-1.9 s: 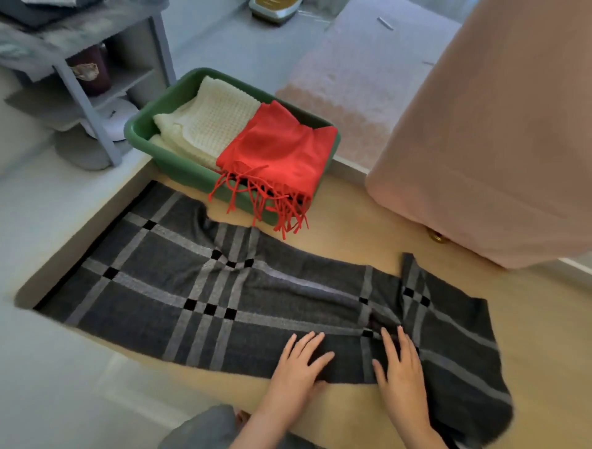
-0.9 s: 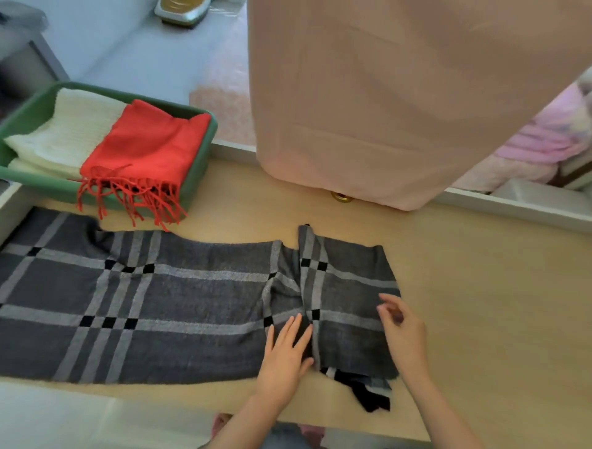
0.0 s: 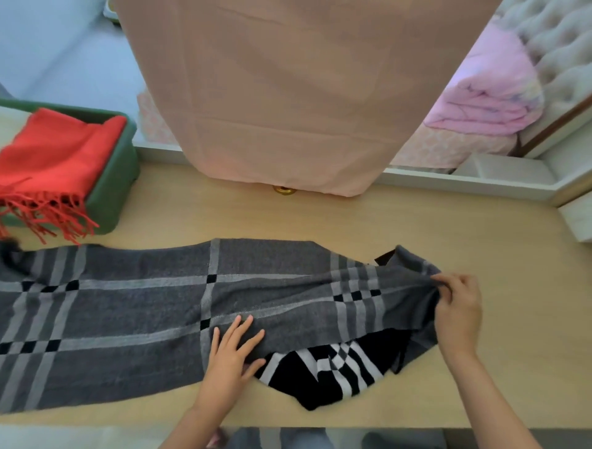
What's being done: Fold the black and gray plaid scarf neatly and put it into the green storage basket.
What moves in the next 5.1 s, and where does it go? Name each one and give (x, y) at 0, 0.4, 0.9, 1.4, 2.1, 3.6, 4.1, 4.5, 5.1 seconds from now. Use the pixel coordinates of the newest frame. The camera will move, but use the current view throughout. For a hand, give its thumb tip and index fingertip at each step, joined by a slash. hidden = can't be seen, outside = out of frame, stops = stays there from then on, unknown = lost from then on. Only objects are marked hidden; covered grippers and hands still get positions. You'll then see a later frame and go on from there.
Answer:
black and gray plaid scarf: (213, 301) (217, 310) (240, 316) (286, 305) (315, 317) (347, 318) (328, 322) (322, 318) (292, 307)
left hand: (264, 348)/(264, 341) (257, 350)/(260, 344) (313, 333)/(317, 319) (295, 343)/(300, 345) (408, 318)/(409, 314) (384, 377)/(370, 341) (354, 388)/(350, 378) (345, 356)/(339, 349) (348, 338)/(329, 311)
right hand: (440, 289)/(433, 276) (357, 364)/(393, 376) (391, 364)/(391, 368) (529, 342)/(519, 346) (482, 362)/(493, 362) (549, 373)/(564, 373) (403, 395)/(404, 376) (411, 374)/(409, 377) (410, 296)/(420, 292)

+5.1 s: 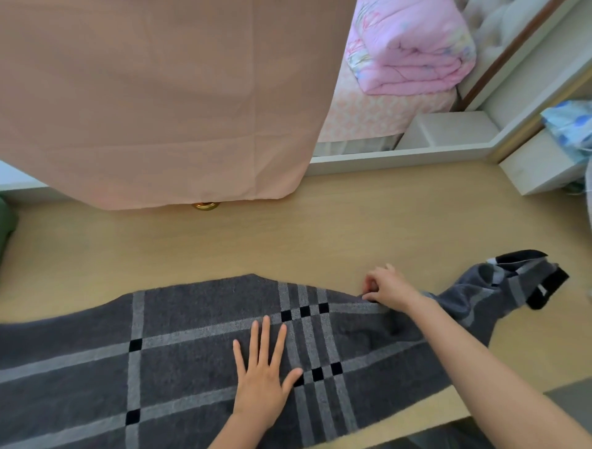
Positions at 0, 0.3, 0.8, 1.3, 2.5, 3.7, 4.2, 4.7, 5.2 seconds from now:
black and gray plaid scarf: (231, 343) (230, 340) (268, 343) (319, 332) (380, 313) (422, 303) (409, 305) (418, 310) (397, 302)
left hand: (297, 363)/(277, 334) (297, 363)/(278, 334) (341, 347)/(325, 321) (389, 343)/(366, 320) (483, 302)/(473, 303) (479, 276)/(481, 253) (466, 269)/(460, 250) (439, 240)/(435, 234) (453, 320)/(433, 295)
right hand: (361, 296)/(369, 292) (400, 247)/(405, 246) (437, 272)/(443, 263) (500, 305)/(511, 311) outside (503, 326)/(517, 308) (508, 359)/(511, 346) (508, 358)/(508, 347) (485, 342)/(495, 320)

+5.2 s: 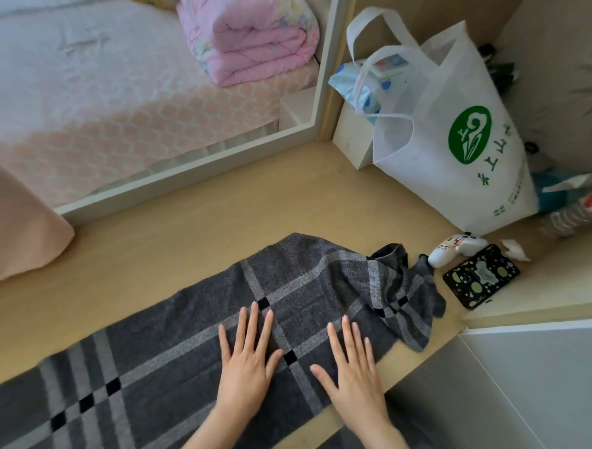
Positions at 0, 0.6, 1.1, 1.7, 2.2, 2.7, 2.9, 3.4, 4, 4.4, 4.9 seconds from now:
black and gray plaid scarf: (213, 347) (213, 358) (169, 385) (142, 417) (126, 430) (117, 438) (114, 439) outside outside hidden outside
left hand: (279, 345)/(267, 317) (286, 328)/(279, 306) (274, 330)/(264, 317) (246, 345)/(250, 327) (218, 379)/(204, 393) (237, 432)/(230, 420) (208, 433)/(209, 437) outside outside unknown
right hand: (314, 360)/(334, 324) (416, 291)/(420, 289) (318, 359)/(305, 355) (283, 294)/(281, 294) (242, 334)/(232, 326) (217, 343)/(207, 313) (214, 349)/(210, 332) (82, 351)/(77, 342) outside unknown

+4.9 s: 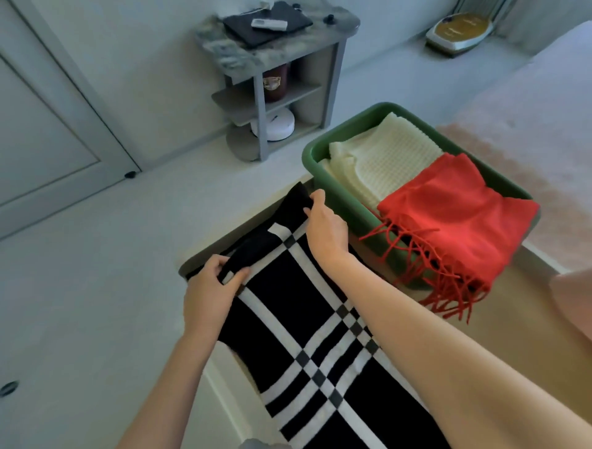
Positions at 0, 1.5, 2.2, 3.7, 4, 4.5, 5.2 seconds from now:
black and gray plaid scarf: (310, 338) (383, 380) outside outside outside outside outside
left hand: (250, 266)/(239, 266) (350, 386)/(333, 355) outside outside outside outside outside
right hand: (314, 210)/(315, 198) (367, 381)/(376, 339) outside (503, 369)/(500, 362) (487, 367)/(487, 345) outside outside

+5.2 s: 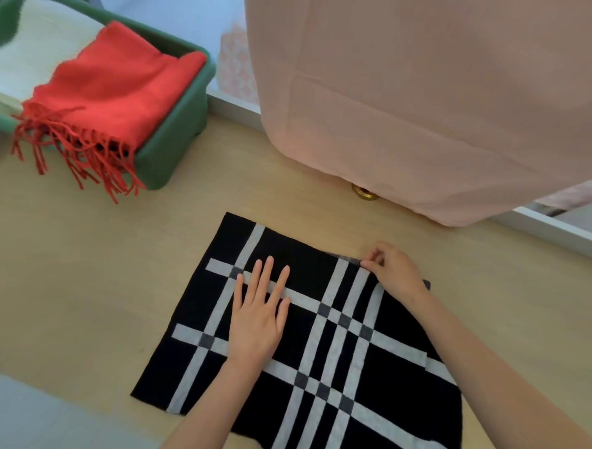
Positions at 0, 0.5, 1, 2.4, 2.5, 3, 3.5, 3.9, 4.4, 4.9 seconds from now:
black and gray plaid scarf: (310, 347) (312, 356) (309, 347) (359, 366) (362, 366) (363, 365) (366, 359) (374, 361) (366, 359) (382, 368)
left hand: (284, 297)/(280, 266) (337, 297)/(331, 269) (346, 303)/(341, 273) (346, 300)/(336, 267) (347, 298)/(336, 266) (357, 269)/(356, 258) (354, 251)/(348, 251) (390, 339)/(395, 325) outside/(386, 418) (397, 427)/(390, 428)
right hand: (361, 261)/(366, 262) (432, 284)/(423, 278) (446, 350)/(446, 358) (447, 291)/(451, 292) (450, 290)/(450, 293) (425, 302)/(431, 298) (434, 276)/(437, 280) (453, 353)/(456, 335) outside outside

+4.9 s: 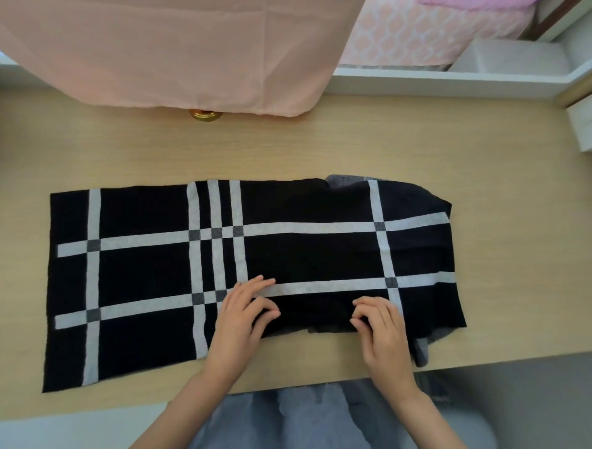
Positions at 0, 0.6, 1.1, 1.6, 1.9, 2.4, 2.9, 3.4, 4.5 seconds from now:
black and gray plaid scarf: (254, 268) (256, 268) (254, 264) (255, 264) (265, 271) (266, 273) (268, 272) (268, 272) (292, 265)
left hand: (276, 307)/(276, 311) (284, 307)/(280, 277) (281, 300)/(281, 298) (281, 292)/(280, 288) (286, 291)/(286, 293) (267, 271)/(257, 239) (265, 265)/(254, 234) (306, 193)/(304, 181) (375, 237)/(369, 209)
right hand: (358, 317)/(351, 313) (345, 321)/(344, 311) (352, 308)/(348, 303) (342, 321)/(339, 320) (381, 325)/(379, 324) (381, 252)/(404, 234) (381, 245)/(404, 218) (354, 184)/(353, 179) (455, 227)/(450, 239)

